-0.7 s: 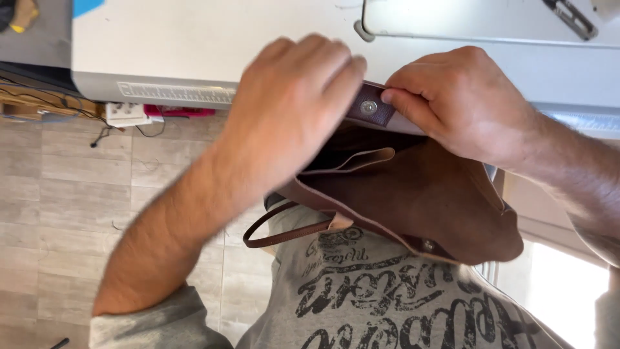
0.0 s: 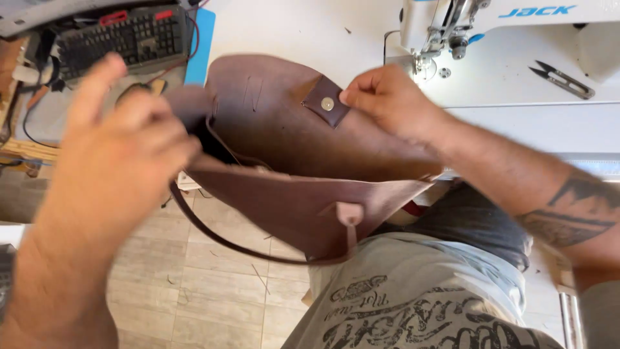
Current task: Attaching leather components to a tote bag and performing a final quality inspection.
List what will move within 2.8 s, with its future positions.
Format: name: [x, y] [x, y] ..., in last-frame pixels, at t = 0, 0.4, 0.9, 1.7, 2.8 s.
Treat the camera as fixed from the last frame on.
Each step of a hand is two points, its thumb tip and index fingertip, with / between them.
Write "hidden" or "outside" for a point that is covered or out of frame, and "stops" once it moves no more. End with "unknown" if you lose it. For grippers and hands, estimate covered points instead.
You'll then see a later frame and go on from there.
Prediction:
brown leather tote bag: [305, 170] [294, 140] [303, 117] [311, 118] [323, 111]
left hand: [180, 149]/[199, 142] [291, 48]/[291, 45] [365, 99]/[360, 73] [325, 107]/[328, 81] [354, 99]/[376, 82]
right hand: [341, 96]/[344, 109] [363, 112]/[361, 128] [369, 106]/[369, 119] [361, 109]/[358, 119] [366, 112]/[373, 127]

